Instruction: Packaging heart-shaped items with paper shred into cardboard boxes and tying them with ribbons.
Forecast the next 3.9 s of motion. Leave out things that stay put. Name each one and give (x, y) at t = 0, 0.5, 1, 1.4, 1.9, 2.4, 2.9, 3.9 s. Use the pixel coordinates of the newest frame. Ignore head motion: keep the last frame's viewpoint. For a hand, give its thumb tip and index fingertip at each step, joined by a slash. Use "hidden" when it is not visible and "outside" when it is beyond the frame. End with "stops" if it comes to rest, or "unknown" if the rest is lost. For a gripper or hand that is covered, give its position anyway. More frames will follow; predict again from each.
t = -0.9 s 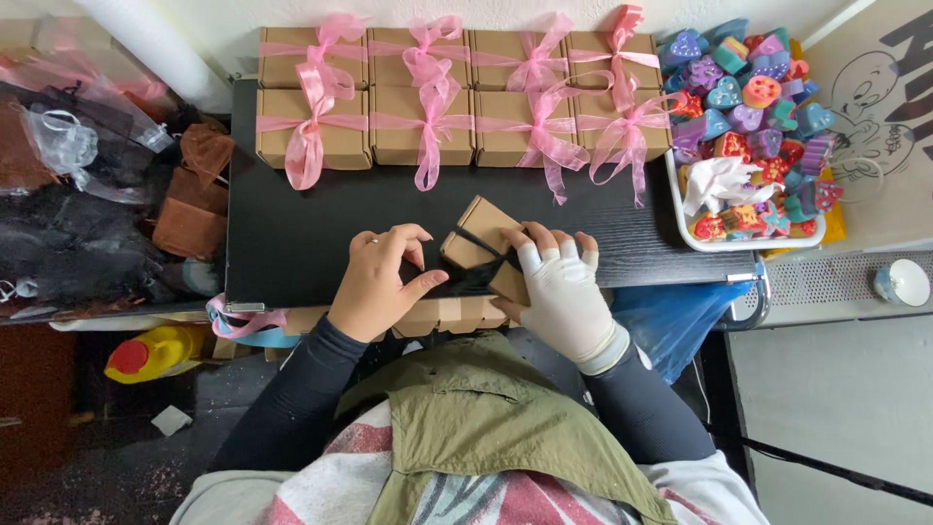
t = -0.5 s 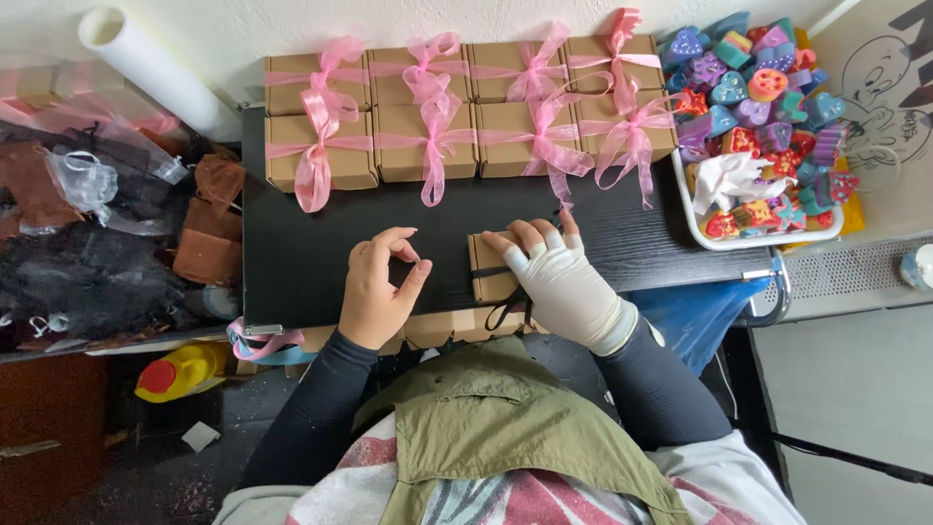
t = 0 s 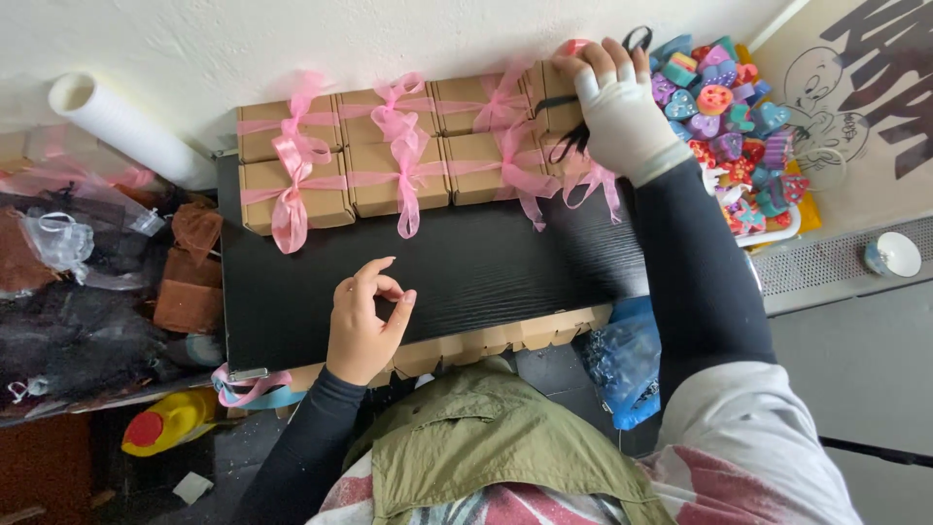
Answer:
cardboard box with black ribbon: (574, 96) (568, 74) (576, 99) stops
plain cardboard box without ribbon: hidden hidden hidden (583, 312) (584, 318) (589, 313) (594, 314) (626, 310)
left hand: (412, 294)/(393, 263) (411, 291)/(386, 254) (414, 288)/(409, 267) (417, 285)/(417, 276) stops
right hand: (591, 109)/(570, 54) (593, 102)/(571, 48) (567, 350)/(556, 350) (561, 307)/(595, 298) (581, 300)/(571, 304) (581, 301)/(588, 306) (592, 307)/(591, 306) (612, 329)/(611, 325)

